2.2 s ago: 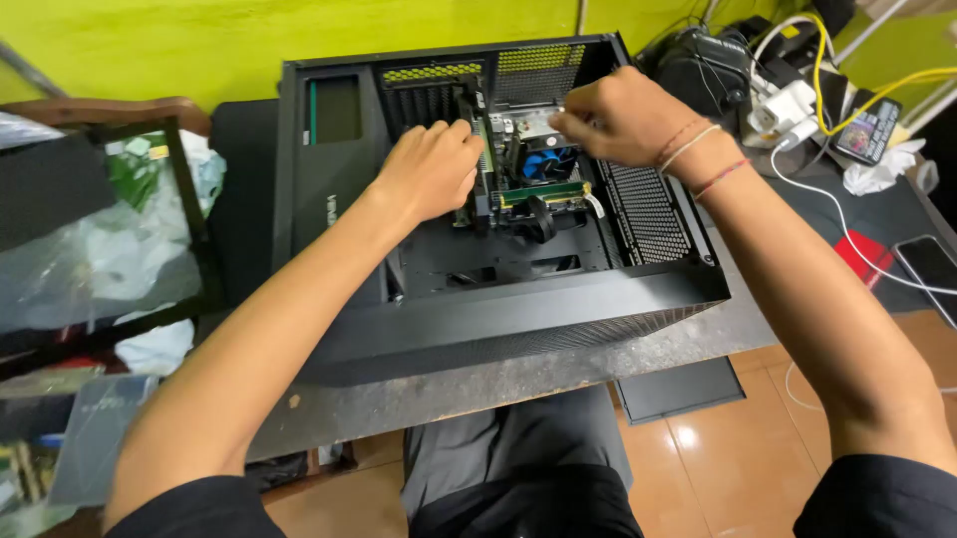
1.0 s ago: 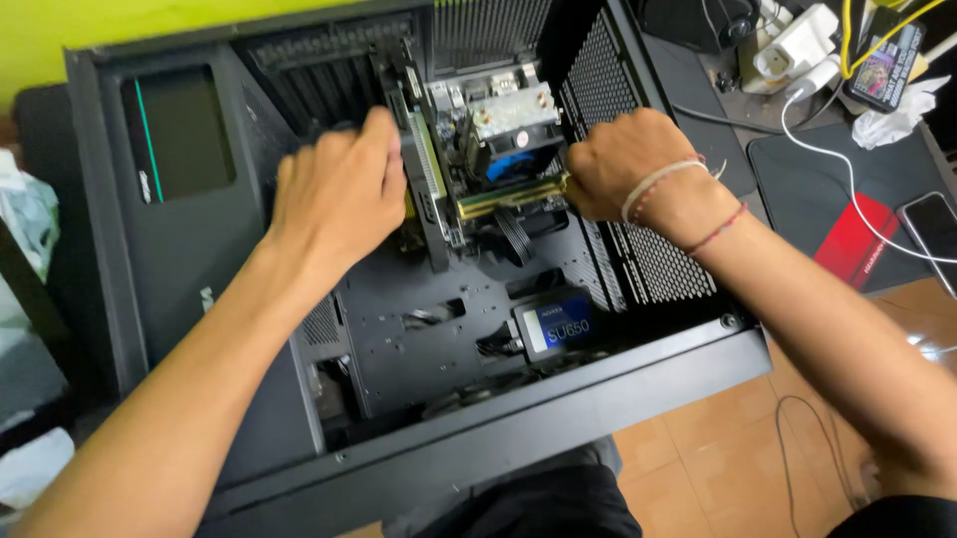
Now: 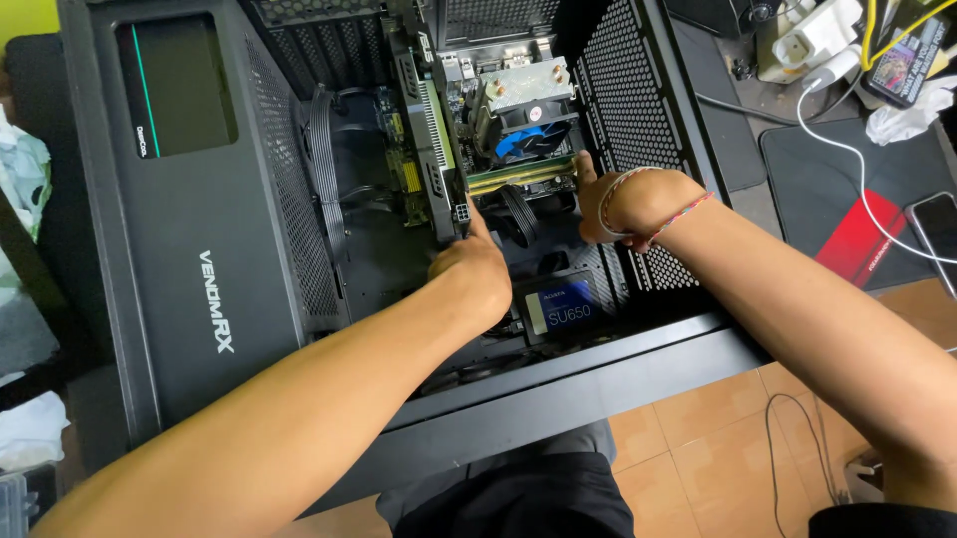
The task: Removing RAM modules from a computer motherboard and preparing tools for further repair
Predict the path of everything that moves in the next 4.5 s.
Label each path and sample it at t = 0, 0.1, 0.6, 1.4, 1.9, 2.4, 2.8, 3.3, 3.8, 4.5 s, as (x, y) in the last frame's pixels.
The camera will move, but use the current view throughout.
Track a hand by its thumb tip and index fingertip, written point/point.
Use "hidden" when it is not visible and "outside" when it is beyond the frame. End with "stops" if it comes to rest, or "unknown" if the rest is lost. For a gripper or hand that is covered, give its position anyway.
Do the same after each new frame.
left hand: (473, 263)/(462, 218) (472, 258)/(463, 223) (477, 272)/(470, 235) (481, 274)/(470, 246) (486, 265)/(469, 228) (480, 284)/(459, 205) (477, 280)/(471, 243) (480, 270)/(468, 231) (474, 282)/(468, 237) (478, 310)/(469, 223)
right hand: (588, 233)/(590, 162) (589, 233)/(591, 163) (588, 233)/(593, 165) (595, 229)/(589, 166) (597, 244)/(584, 174) (596, 243)/(593, 174) (596, 253)/(589, 165) (592, 256)/(586, 175) (594, 255)/(589, 193) (593, 239)/(599, 209)

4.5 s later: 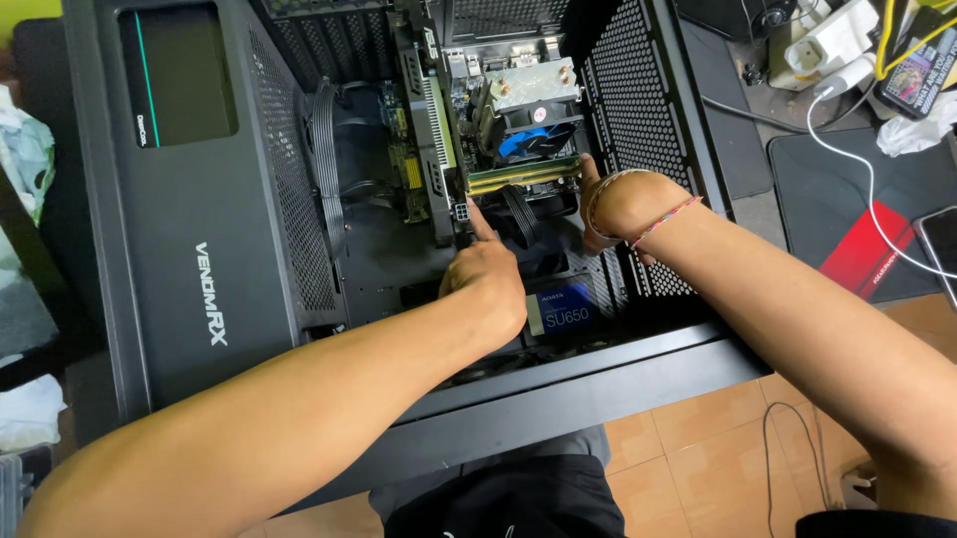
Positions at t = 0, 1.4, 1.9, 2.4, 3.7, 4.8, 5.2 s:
wide green RAM module: (522, 169) (522, 175) (550, 145) (718, 225) (404, 253) (62, 251) (107, 208)
narrow green RAM module: (523, 178) (523, 178) (523, 178) hidden (514, 179) (704, 142) (694, 121)
black computer case: (414, 230) (414, 230) (414, 230) (414, 230) (414, 230) (457, 265) (462, 238)
left hand: (475, 310)/(470, 222) (479, 299)/(485, 267) (485, 290)/(490, 263) (761, 242)/(695, 281) (400, 271)/(416, 301) (63, 274)/(165, 302) (95, 222)/(166, 219)
right hand: (594, 243)/(601, 213) (591, 162)/(592, 173) (623, 128)/(650, 155) (796, 258)/(804, 268) (555, 169)/(565, 166) (702, 164)/(702, 167) (697, 133)/(686, 140)

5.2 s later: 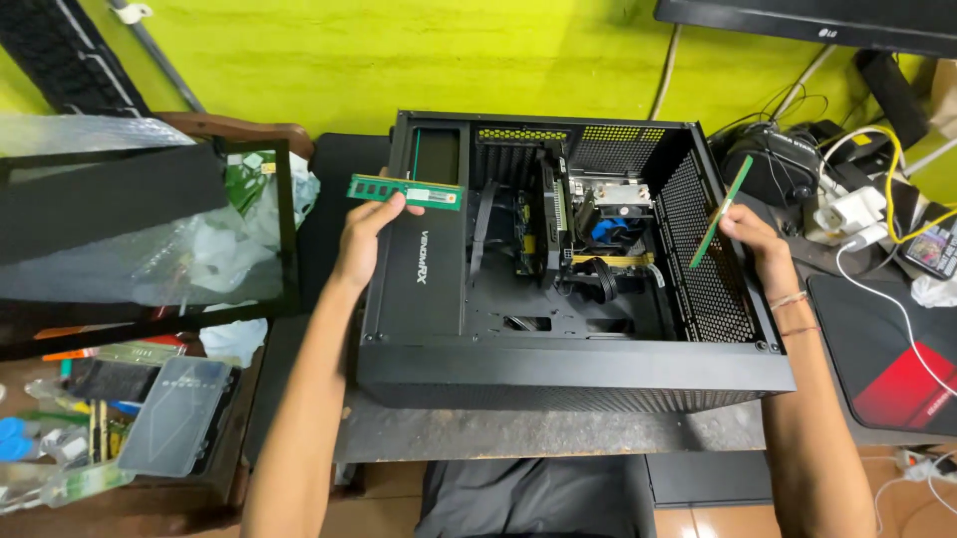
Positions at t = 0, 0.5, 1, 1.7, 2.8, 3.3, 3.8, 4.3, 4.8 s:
wide green RAM module: (405, 193) (405, 168) (407, 128) (479, 201) (741, 386) (736, 374) stops
narrow green RAM module: (721, 212) (722, 184) (697, 143) (668, 189) (796, 395) (776, 369) (771, 386) stops
black computer case: (565, 262) (571, 259) (561, 212) (558, 218) (558, 218) (558, 218) (558, 218) (557, 204) (538, 202)
left hand: (399, 197)/(420, 208) (401, 169)/(413, 177) (406, 127)/(419, 136) (493, 215)/(499, 237) (760, 390)/(747, 401) (751, 371)/(730, 379) (835, 299)/(829, 292) (695, 170)/(676, 134) (668, 178)/(648, 134)
right hand: (725, 223)/(719, 229) (726, 194)/(715, 201) (700, 147)/(694, 153) (678, 206)/(679, 204) (814, 404)/(814, 405) (792, 384)/(800, 389) (776, 289)/(778, 290) (651, 185)/(649, 171) (657, 167)/(670, 163)

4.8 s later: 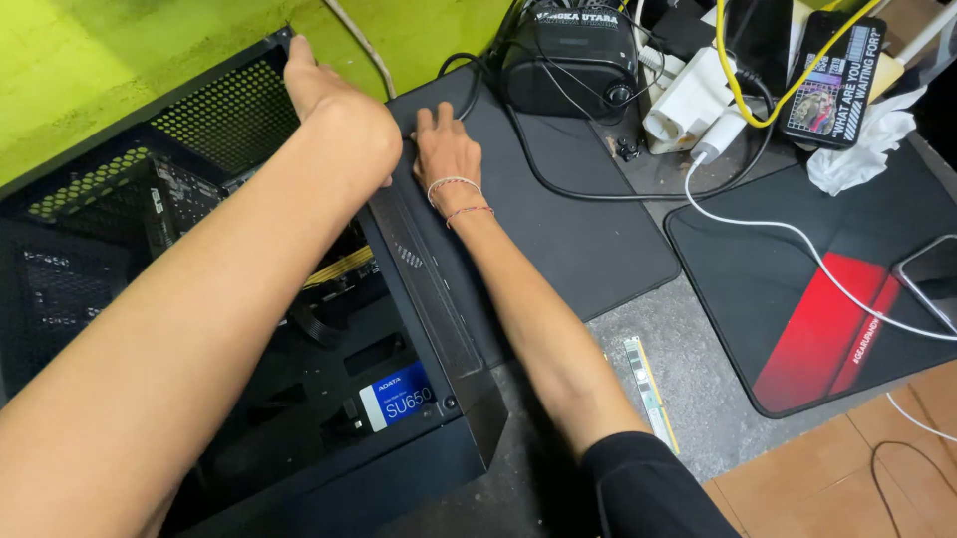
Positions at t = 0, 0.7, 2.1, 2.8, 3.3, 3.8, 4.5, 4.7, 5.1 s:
black computer case: (224, 329) (267, 346) stops
black power cable: (576, 196) (576, 203) (589, 194) (620, 245) (468, 502) hidden hidden hidden hidden
left hand: (399, 190)/(350, 125) (412, 145)/(412, 55) (545, 190)/(559, 164) (585, 259)/(590, 229) outside outside outside outside outside
right hand: (419, 139)/(428, 128) (507, 105)/(498, 117) (623, 213)/(618, 157) (626, 274)/(634, 229) outside outside outside outside outside

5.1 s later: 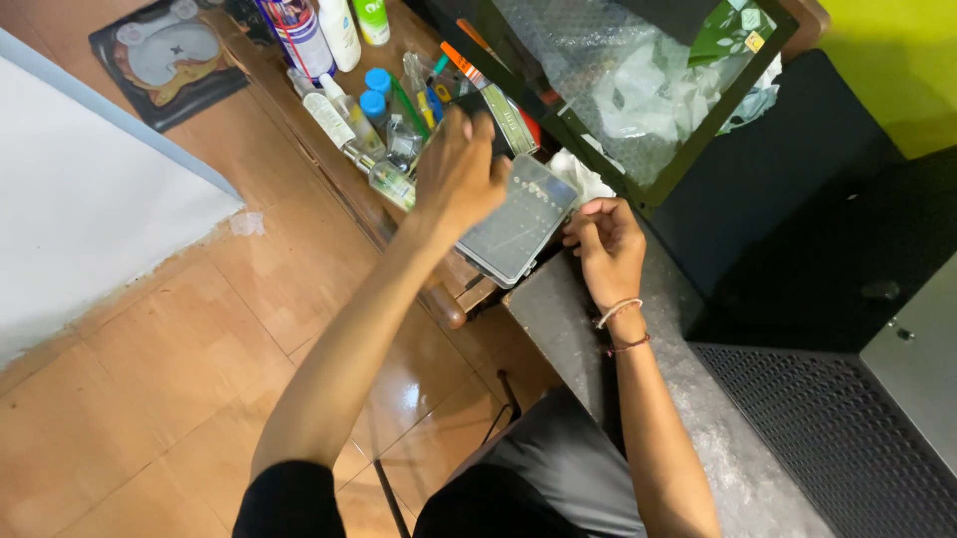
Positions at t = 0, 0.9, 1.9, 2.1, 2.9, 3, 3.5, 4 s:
red-handled paintbrush: (505, 120) (502, 121) (478, 110) (480, 113) (529, 137) (537, 127) (589, 58) (579, 62)
black-framed glass side panel: (640, 72) (607, 37) (606, 28) (610, 25) (603, 24) (603, 24) (615, 19) (612, 24)
left hand: (502, 167)/(486, 140) (466, 113)/(466, 99) (471, 131)/(444, 99) (445, 122)/(440, 84) (514, 83)/(540, 93) (497, 58)/(528, 40) (513, 116)/(437, 45) (486, 84)/(434, 42)
right hand: (580, 221)/(583, 211) (577, 159)/(567, 122) (571, 153)/(571, 128) (568, 154)/(568, 127) (586, 175)/(581, 143) (586, 163)/(584, 181) (571, 148)/(607, 148) (568, 157)/(608, 141)

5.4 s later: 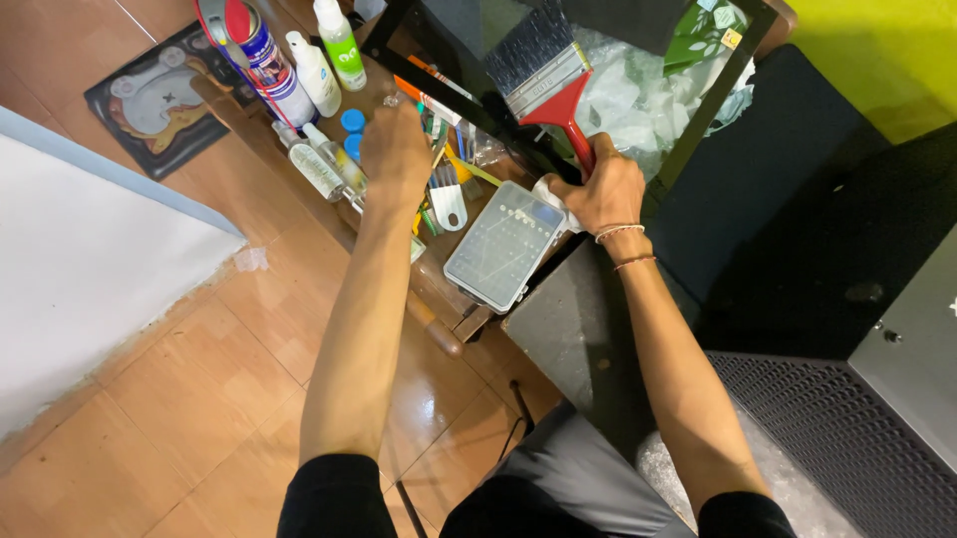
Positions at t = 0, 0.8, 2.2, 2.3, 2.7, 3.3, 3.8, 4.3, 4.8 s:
red-handled paintbrush: (553, 96) (719, 133) (615, 70) stops
screwdriver bit case with clear lid: (504, 245) (504, 245) (504, 245) (504, 245) (506, 245) (634, 379) (751, 491) (765, 514) outside
black-framed glass side panel: (583, 60) (581, 82) stops
left hand: (425, 143)/(410, 129) (583, 161)/(582, 159) (443, 163)/(443, 170) (453, 163)/(453, 162) (480, 154)/(478, 156) (633, 412)/(650, 336) (733, 536)/(787, 474) outside/(808, 500) outside
right hand: (551, 183)/(584, 164) (681, 207)/(676, 199) (550, 295)/(484, 208) (561, 275)/(485, 201) (546, 286)/(519, 190) (606, 431)/(697, 358) outside/(861, 510) outside outside

